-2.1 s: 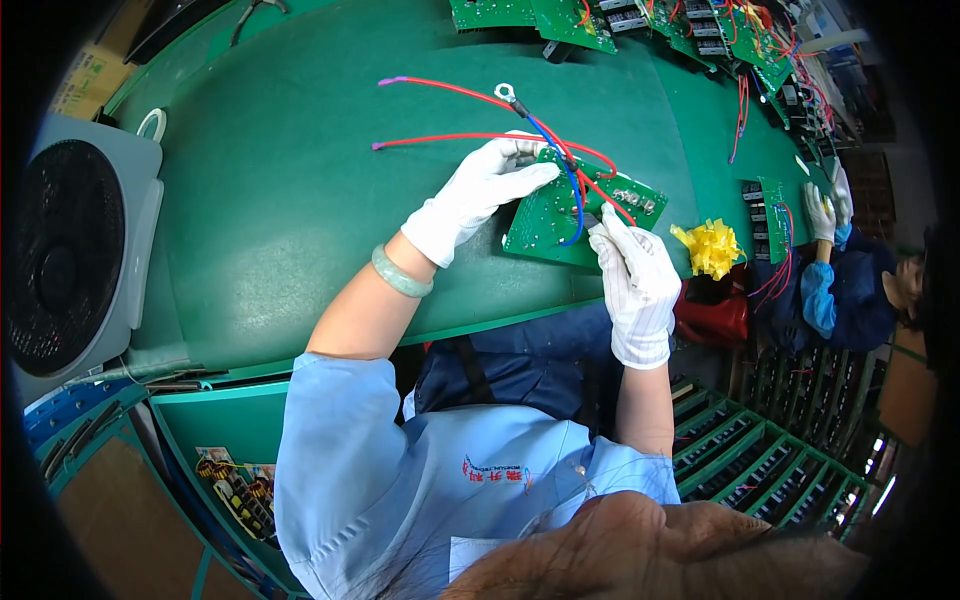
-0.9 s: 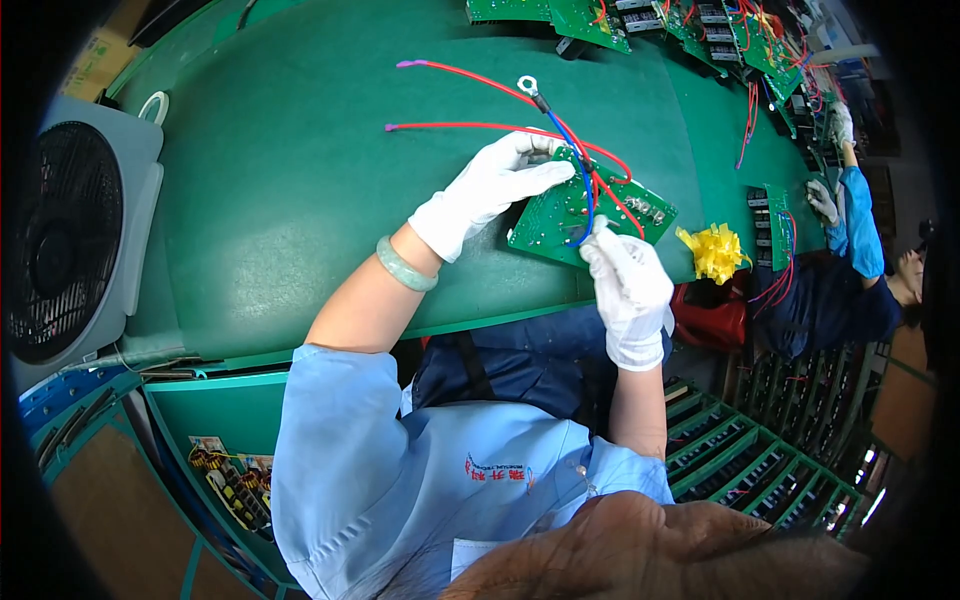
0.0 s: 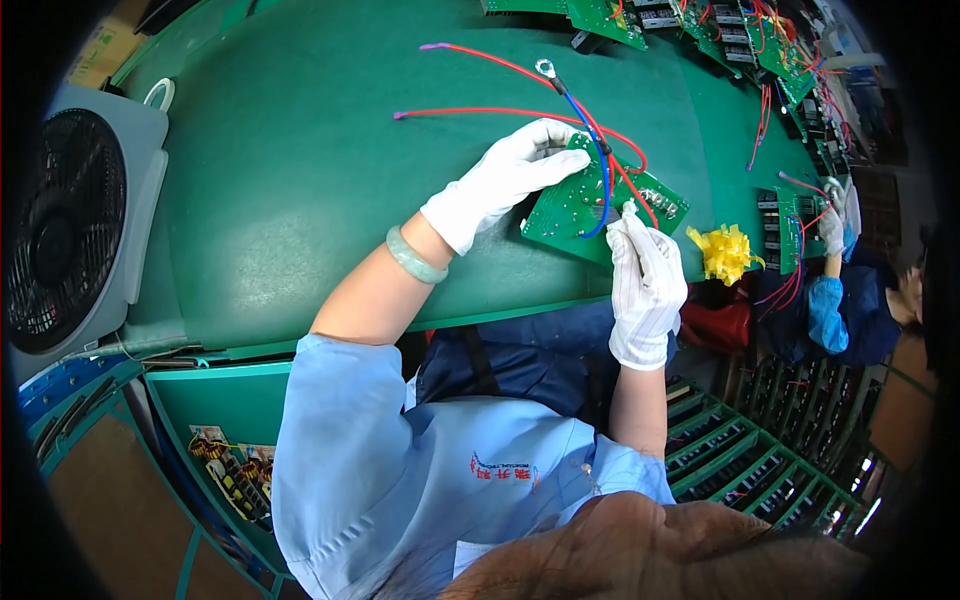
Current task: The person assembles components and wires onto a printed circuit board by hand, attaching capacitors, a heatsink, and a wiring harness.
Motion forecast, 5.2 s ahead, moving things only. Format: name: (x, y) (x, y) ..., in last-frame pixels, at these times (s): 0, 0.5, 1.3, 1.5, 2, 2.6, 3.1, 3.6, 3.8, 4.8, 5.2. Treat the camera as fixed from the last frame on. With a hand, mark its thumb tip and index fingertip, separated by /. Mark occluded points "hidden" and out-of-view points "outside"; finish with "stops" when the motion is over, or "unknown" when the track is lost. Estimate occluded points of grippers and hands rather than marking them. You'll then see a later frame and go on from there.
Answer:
small knife with white handle: (624, 222) (621, 220) (628, 219) (625, 218) (624, 219) (621, 222) (621, 228) (619, 223) (623, 223) (603, 237) (602, 233)
left hand: (580, 161)/(586, 145) (579, 155)/(586, 145) (564, 157)/(568, 141) (559, 157)/(564, 144) (557, 159)/(561, 140) (559, 160)/(563, 140) (559, 161)/(566, 140) (558, 161)/(567, 144) (560, 161)/(570, 145) (546, 146)/(557, 137) (539, 143)/(552, 130)
right hand: (620, 237)/(631, 210) (619, 234)/(630, 209) (630, 236)/(645, 216) (626, 233)/(641, 214) (626, 235)/(643, 216) (622, 233)/(639, 216) (622, 245)/(635, 220) (621, 237)/(636, 218) (625, 239)/(640, 217) (611, 257)/(624, 232) (608, 250)/(622, 227)

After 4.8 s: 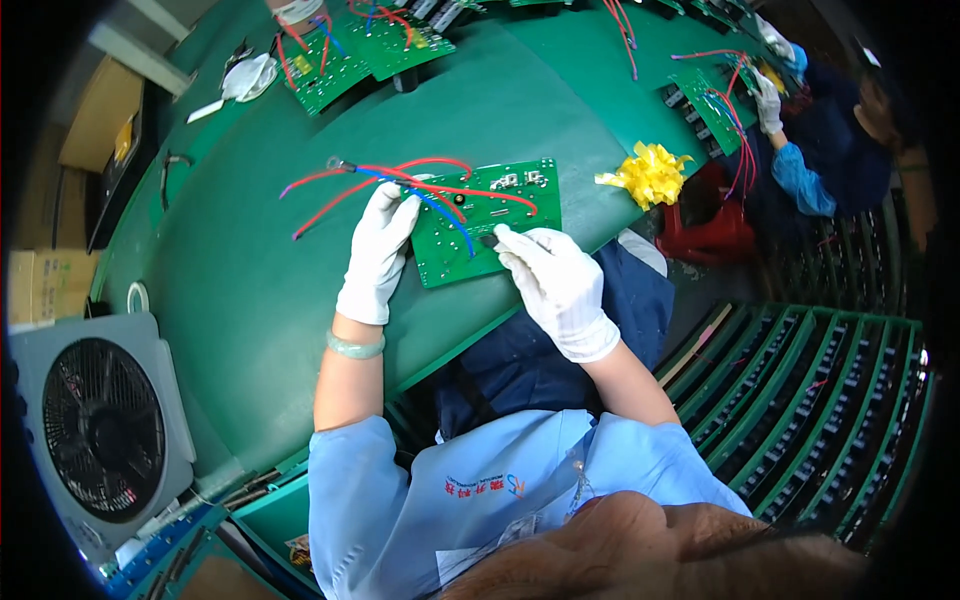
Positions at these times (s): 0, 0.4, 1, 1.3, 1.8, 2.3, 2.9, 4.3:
small knife with white handle: (498, 244) (493, 242) (494, 242) (494, 241) (570, 225) (671, 227) (586, 257) (483, 273)
right hand: (520, 255)/(511, 230) (511, 251)/(506, 226) (513, 254)/(502, 231) (525, 257)/(503, 232) (581, 238)/(578, 210) (668, 231)/(677, 221) (585, 272)/(589, 250) (509, 285)/(491, 267)

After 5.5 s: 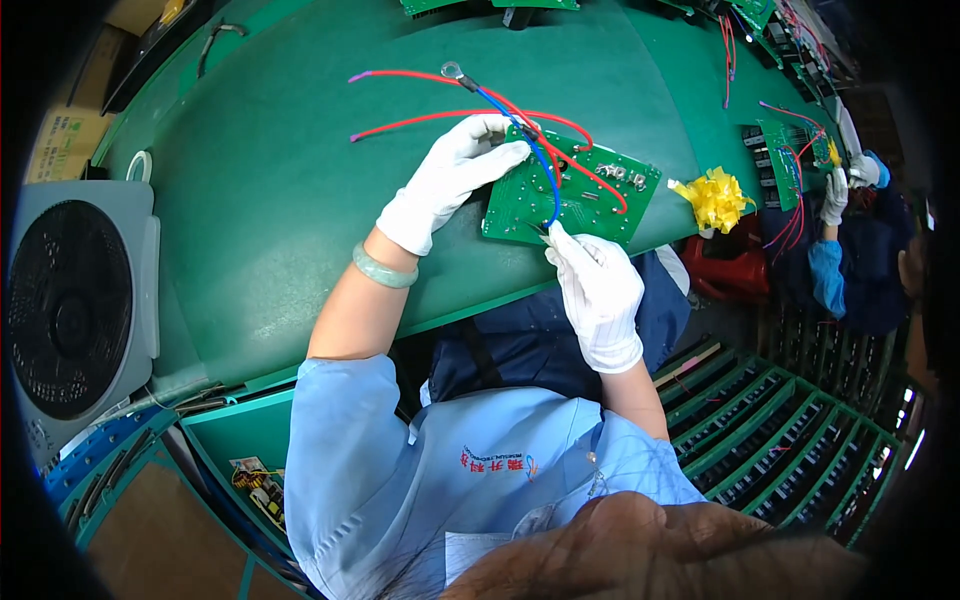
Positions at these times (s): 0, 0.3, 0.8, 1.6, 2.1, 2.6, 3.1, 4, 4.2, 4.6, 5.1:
green circuit board with capacitors and red and blue wires: (570, 192) (571, 192) (569, 194) (560, 191) (548, 175) (553, 174) (553, 175) (564, 190) stops
small knife with white handle: (547, 238) (548, 238) (581, 250) (618, 258) (612, 255) (718, 234) (696, 252) (615, 219) (611, 222) (621, 219) (622, 219)
left hand: (520, 151)/(524, 129) (521, 149)/(524, 127) (492, 125)/(515, 124) (487, 124)/(502, 120) (481, 133)/(476, 109) (487, 140)/(479, 97) (485, 127)/(477, 111) (499, 150)/(504, 127) (500, 152)/(506, 122) (506, 160)/(512, 117) (513, 163)/(516, 116)
right hand: (567, 257)/(560, 228) (567, 257)/(560, 228) (582, 263)/(593, 225) (613, 272)/(625, 250) (607, 269)/(618, 251) (705, 241)/(718, 228) (694, 263)/(707, 246) (623, 230)/(632, 212) stops

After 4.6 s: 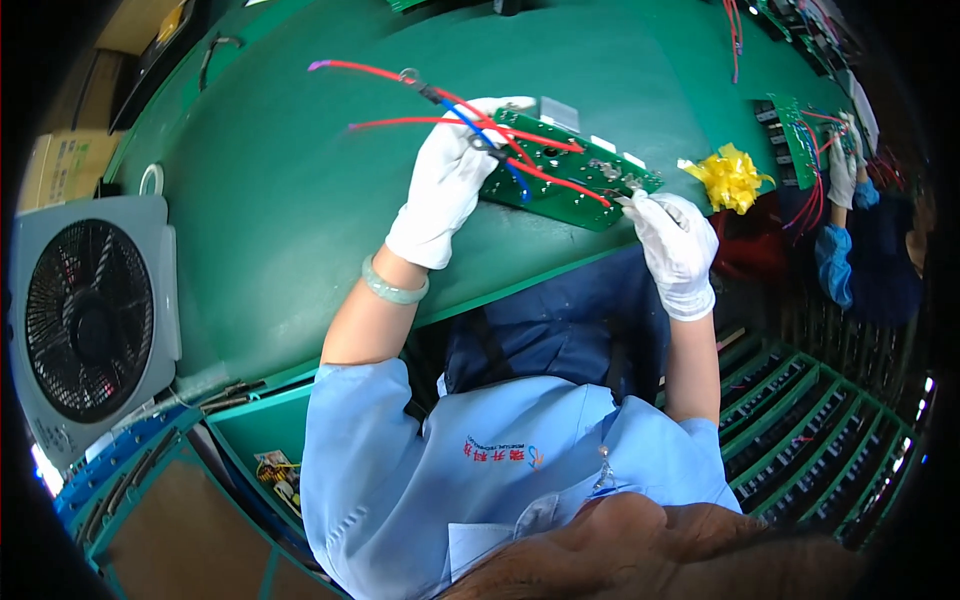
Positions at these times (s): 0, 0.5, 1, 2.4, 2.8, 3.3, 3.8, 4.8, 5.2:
green circuit board with capacitors and red and blue wires: (562, 171) (562, 171) (556, 171) (552, 176) (551, 174) (550, 173) (556, 143) stops
small knife with white handle: (627, 202) (628, 203) (628, 203) (619, 206) (619, 206) (637, 206) (655, 205) (677, 206) (633, 178)
left hand: (499, 150)/(503, 106) (506, 153)/(508, 104) (510, 149)/(512, 106) (486, 135)/(486, 103) unknown
right hand: (638, 216)/(640, 197) (638, 214)/(641, 197) (639, 213)/(642, 197) (633, 223)/(633, 200) (632, 224)/(634, 199) (644, 224)/(651, 199) (659, 221)/(675, 201) (668, 211)/(664, 207) (630, 207)/(633, 161)

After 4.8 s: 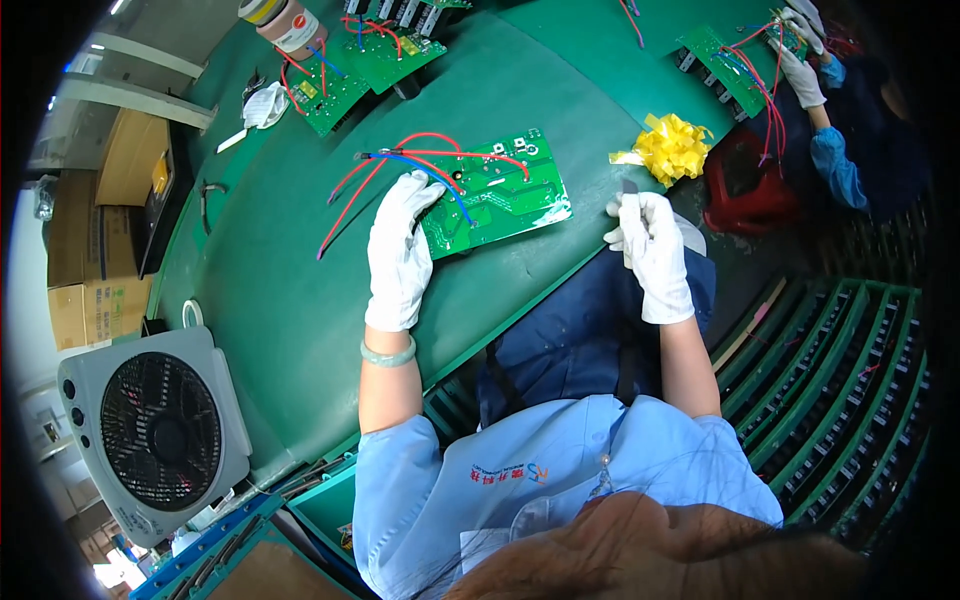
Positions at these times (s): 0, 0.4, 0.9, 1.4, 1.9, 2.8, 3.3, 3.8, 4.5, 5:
green circuit board with capacitors and red and blue wires: (490, 192) (489, 191) (516, 231) (537, 200) (516, 208) (508, 220) (476, 248) (503, 271) (488, 275) (489, 274)
small knife with white handle: (630, 198) (571, 193) (596, 196) (618, 145) (609, 147) (605, 168) (549, 217) (514, 219) (508, 240) (515, 219)
left hand: (428, 216)/(438, 191) (432, 216)/(440, 189) (446, 220)/(439, 190) (454, 218)/(445, 206) (450, 219)/(448, 192) (429, 227)/(419, 174) (413, 203)/(425, 185) (447, 231)/(456, 197) stops
right hand: (621, 207)/(620, 204) (583, 219)/(561, 178) (587, 211)/(582, 183) (597, 187)/(593, 157) (596, 163)/(582, 163) (580, 184)/(569, 177) (548, 223)/(546, 216) (542, 230)/(515, 198) (543, 247)/(516, 222) (544, 230)/(525, 198)

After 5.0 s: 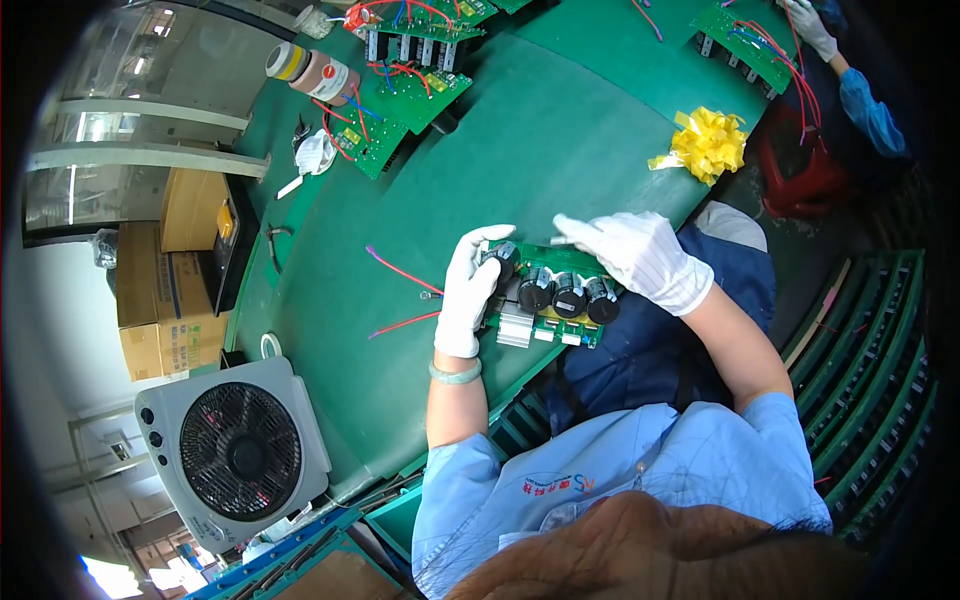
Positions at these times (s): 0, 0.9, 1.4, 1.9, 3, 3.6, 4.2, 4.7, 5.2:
green circuit board with capacitors and red and blue wires: (546, 294) (549, 290) (545, 287) (547, 283) (546, 287) (546, 287) (544, 281) (530, 252) (530, 251)
small knife with white handle: (562, 240) (620, 228) (619, 301) (607, 301) (567, 308) (569, 302) (632, 298) (597, 321) (575, 311)
left hand: (497, 261)/(502, 226) (495, 237)/(508, 224) (480, 235)/(498, 231) (486, 239)/(495, 223) (485, 250)/(491, 226) (485, 249)/(493, 223) (477, 232)/(493, 223) (458, 229)/(468, 230) (454, 231)/(465, 232)
right hand: (592, 247)/(569, 218) (633, 248)/(627, 221) (642, 316)/(634, 289) (630, 316)/(620, 291) (617, 333)/(599, 302) (618, 325)/(598, 299) (661, 317)/(658, 295) (624, 348)/(620, 328) (604, 342)/(596, 308)

